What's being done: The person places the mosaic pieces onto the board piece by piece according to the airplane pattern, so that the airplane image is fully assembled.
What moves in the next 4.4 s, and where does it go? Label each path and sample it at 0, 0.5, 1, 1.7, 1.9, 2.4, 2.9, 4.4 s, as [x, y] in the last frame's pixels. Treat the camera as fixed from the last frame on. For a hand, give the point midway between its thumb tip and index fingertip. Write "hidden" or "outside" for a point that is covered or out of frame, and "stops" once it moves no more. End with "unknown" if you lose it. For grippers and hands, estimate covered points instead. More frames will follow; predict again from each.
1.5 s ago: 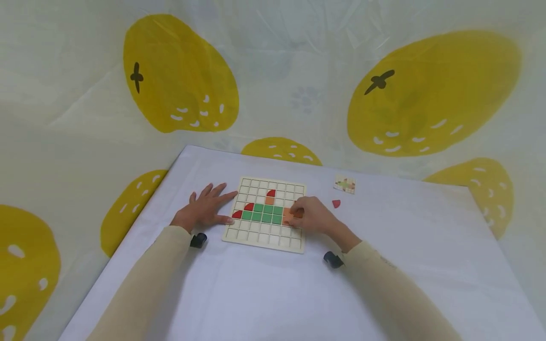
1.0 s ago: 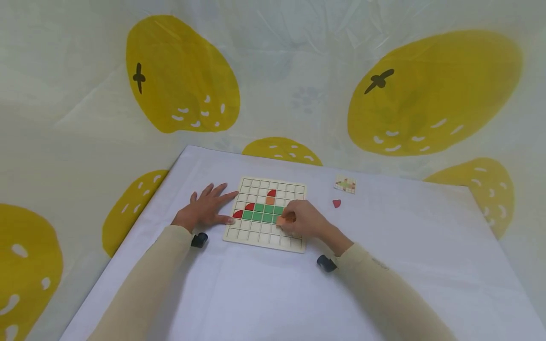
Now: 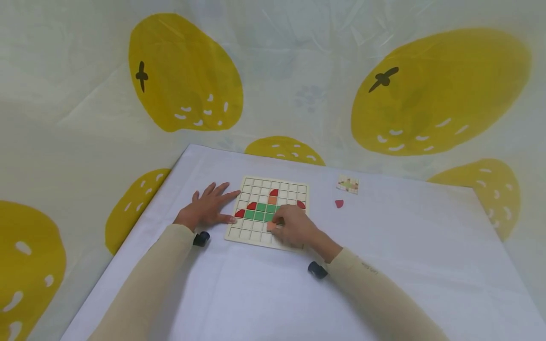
right hand: [275, 228] [273, 228] [273, 228] [273, 229] [272, 230] [285, 221] [335, 206] [345, 209]

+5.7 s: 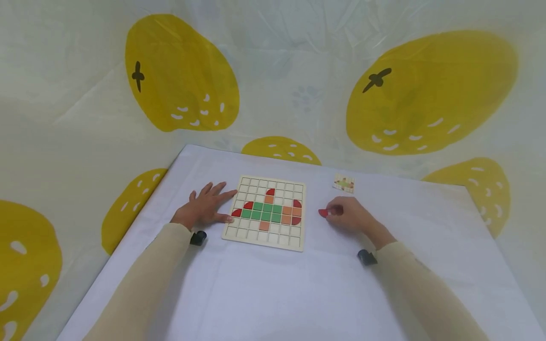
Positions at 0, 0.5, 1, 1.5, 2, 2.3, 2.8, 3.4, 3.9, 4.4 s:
red quarter-circle mosaic tile: [323, 213] [316, 217] [310, 221] [302, 227] [294, 234] [289, 236] [278, 238] [268, 239] [264, 235] [263, 235]
right hand: [331, 216] [325, 219] [318, 224] [311, 231] [302, 238] [296, 240] [286, 242] [275, 242] [273, 239] [271, 240]

